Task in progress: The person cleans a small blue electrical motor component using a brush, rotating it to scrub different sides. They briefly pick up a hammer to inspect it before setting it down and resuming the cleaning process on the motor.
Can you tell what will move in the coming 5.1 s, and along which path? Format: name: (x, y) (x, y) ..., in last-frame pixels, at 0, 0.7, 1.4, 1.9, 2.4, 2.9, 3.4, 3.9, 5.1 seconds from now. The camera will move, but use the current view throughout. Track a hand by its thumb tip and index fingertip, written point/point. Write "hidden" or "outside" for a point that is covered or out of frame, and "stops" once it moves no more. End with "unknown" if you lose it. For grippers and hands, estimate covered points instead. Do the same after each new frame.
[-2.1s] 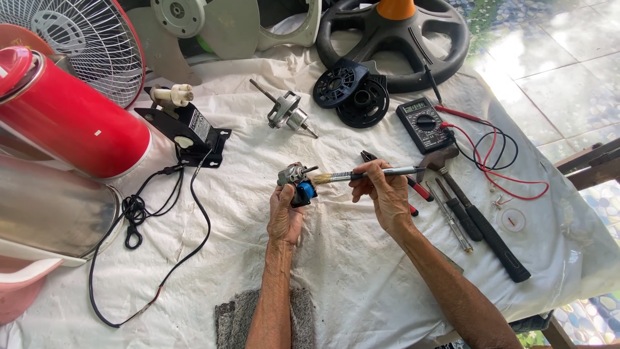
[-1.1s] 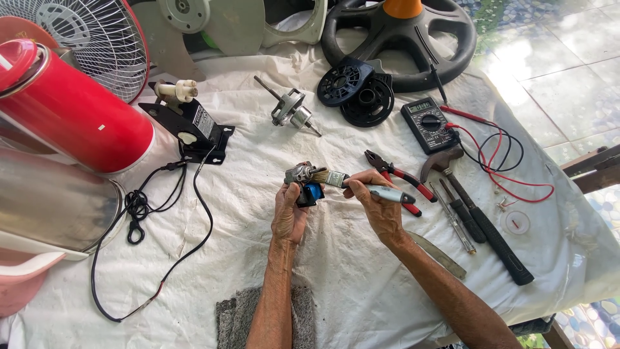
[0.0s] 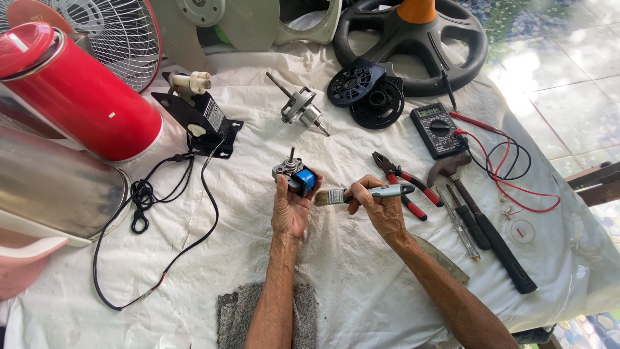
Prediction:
small motor with blue coil: (296, 176) (302, 178) (302, 177) (298, 177) (299, 178) (304, 180) (311, 183) stops
paintbrush: (360, 194) (355, 196) (375, 187) (363, 191) (373, 178) (371, 181) (369, 177) (376, 172) (382, 174)
left hand: (281, 174)/(298, 165) (301, 178)/(295, 169) (299, 175)/(291, 173) (294, 175)/(289, 174) (285, 174)/(295, 167) (284, 176)/(300, 166) (296, 177)/(312, 167) (298, 175)/(319, 168) (299, 177)/(319, 169)
right hand: (350, 185)/(346, 192) (342, 195)/(340, 194) (361, 178)/(356, 182) (348, 185)/(344, 188) (370, 167)/(360, 172) (364, 174)/(356, 177) (363, 171)/(358, 169) (376, 163)/(368, 167) (372, 168)/(369, 167)

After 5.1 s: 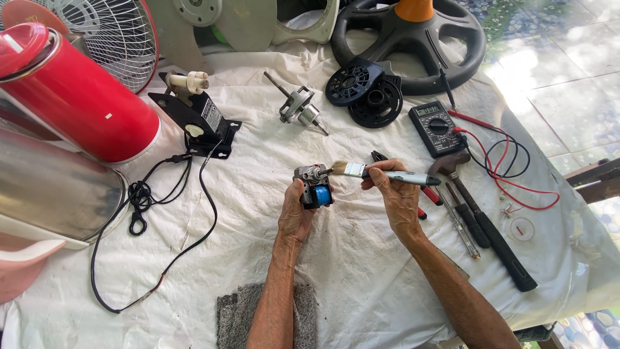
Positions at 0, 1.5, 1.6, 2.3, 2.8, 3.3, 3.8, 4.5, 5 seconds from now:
small motor with blue coil: (314, 185) (333, 187) (333, 188) (332, 190) (330, 186) (341, 191) (342, 192) (332, 184) (332, 184)
paintbrush: (382, 174) (383, 175) (378, 179) (379, 181) (370, 198) (387, 187) (392, 184) (376, 193) (376, 190)
left hand: (298, 177)/(317, 169) (352, 203)/(325, 165) (353, 204)/(325, 167) (345, 206)/(321, 177) (343, 202)/(319, 175) (347, 208)/(332, 178) (348, 207)/(335, 177) (347, 202)/(322, 170) (346, 202)/(321, 170)
right hand: (371, 168)/(368, 167) (370, 170)/(366, 169) (365, 174)/(361, 174) (362, 176)/(359, 175) (349, 193)/(351, 196) (376, 176)/(371, 184) (381, 170)/(373, 179) (361, 182)/(360, 189) (364, 180)/(361, 188)

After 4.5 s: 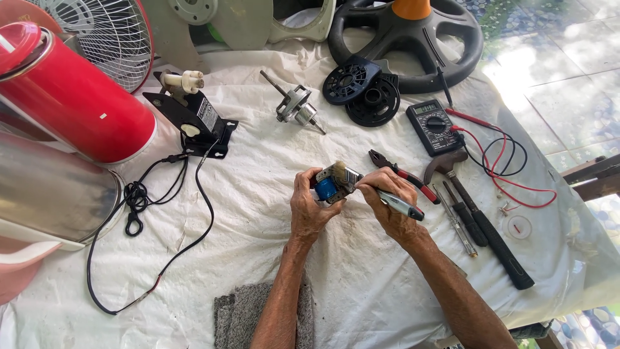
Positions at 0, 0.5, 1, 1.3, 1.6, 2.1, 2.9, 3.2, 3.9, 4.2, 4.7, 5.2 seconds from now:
small motor with blue coil: (330, 183) (330, 183) (327, 181) (323, 178) (321, 176) (321, 176) (316, 175) (317, 176) stops
paintbrush: (374, 192) (374, 189) (380, 188) (379, 190) (384, 184) (394, 180) (361, 178) (361, 180) (359, 183) (356, 186) stops
left hand: (345, 201)/(319, 169) (344, 201)/(319, 169) (343, 199)/(315, 168) (341, 194)/(311, 168) (338, 191)/(307, 166) (337, 189)/(306, 165) (332, 188)/(303, 168) (333, 191)/(304, 170) (332, 197)/(305, 171) (331, 200)/(305, 172) (332, 197)/(308, 168) (336, 197)/(309, 165)
right hand: (359, 181)/(358, 188) (362, 179)/(359, 187) (368, 174)/(360, 186) (367, 178)/(362, 191) (375, 171)/(365, 183) (388, 166)/(375, 176) (355, 180)/(350, 172) (353, 183)/(350, 171) (353, 185)/(348, 175) (353, 184)/(347, 178) stops

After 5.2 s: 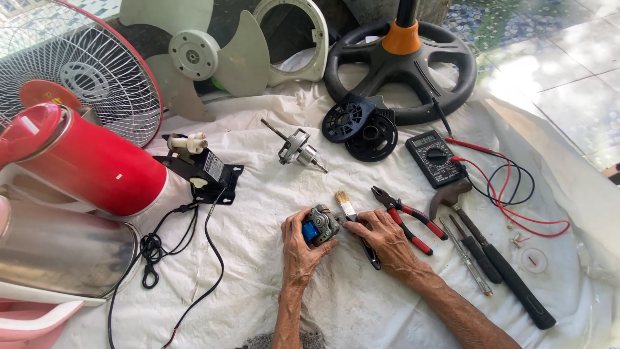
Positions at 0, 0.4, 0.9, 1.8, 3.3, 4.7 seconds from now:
claw hammer with black grip: (490, 252) (490, 252) (490, 252) (490, 252) (486, 248) (450, 152)
right hand: (356, 233)/(347, 225) (355, 232)/(344, 224) (358, 229)/(347, 225) (362, 229)/(350, 228) (530, 317)/(543, 298) (435, 169)/(434, 162)

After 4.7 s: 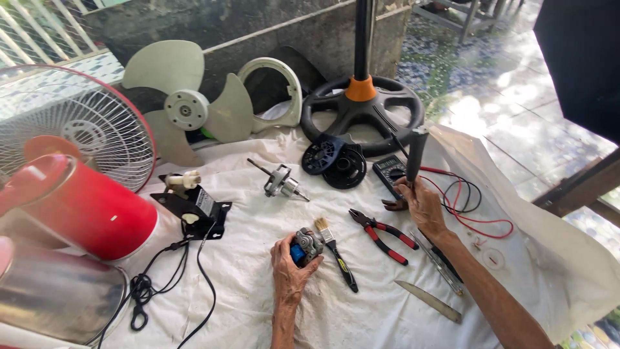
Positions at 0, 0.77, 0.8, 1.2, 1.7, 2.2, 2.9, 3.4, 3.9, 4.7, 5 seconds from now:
claw hammer with black grip: (411, 174) (364, 169) (364, 168) (342, 189) (362, 188) (385, 197) (444, 214) (454, 205) (461, 236) (464, 260) (464, 260)
slim silver tester screwdriver: (439, 266) (439, 266) (439, 266) (439, 266) (439, 266) (439, 266) (439, 266) (439, 266) (439, 266) (439, 266) (411, 278)
right hand: (399, 188)/(398, 182) (363, 186)/(345, 164) (363, 186)/(342, 163) (347, 209)/(353, 160) (364, 210)/(372, 161) (390, 212)/(354, 191) (442, 217)/(434, 213) (440, 209)/(440, 201) (448, 237)/(440, 231) (489, 262)/(461, 258) (413, 259)/(397, 257)

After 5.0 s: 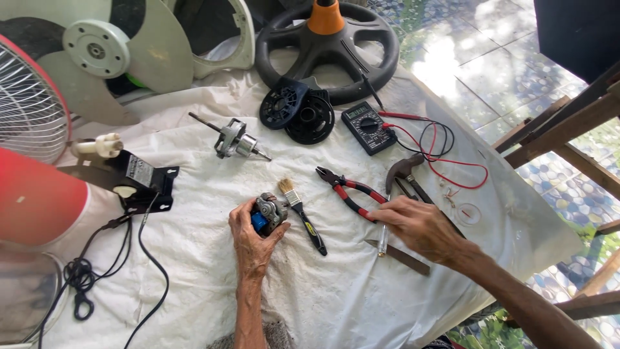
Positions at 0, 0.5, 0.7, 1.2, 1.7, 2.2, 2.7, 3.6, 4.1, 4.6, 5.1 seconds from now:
paintbrush: (303, 217) (303, 217) (303, 217) (307, 214) (311, 200) (305, 204) (321, 189) (307, 213) (323, 198) stops
slim silver tester screwdriver: (384, 238) (393, 219) stops
left hand: (290, 224)/(256, 200) (288, 221)/(254, 198) (288, 221)/(255, 198) (288, 222)/(254, 198) (285, 222)/(254, 198) (286, 221)/(254, 197) (291, 227)/(261, 199) (290, 229)/(265, 202) (289, 229)/(260, 199) (283, 227)/(266, 206) (260, 219)/(261, 208)
right hand: (385, 219)/(368, 217) (314, 241)/(319, 220) (343, 239)/(347, 229) (320, 243)/(323, 214) (327, 209)/(321, 200) (303, 203)/(299, 198) (329, 179)/(320, 185) (313, 210)/(313, 218) (333, 187)/(325, 198) (335, 185)/(325, 196) (328, 190)/(318, 198)

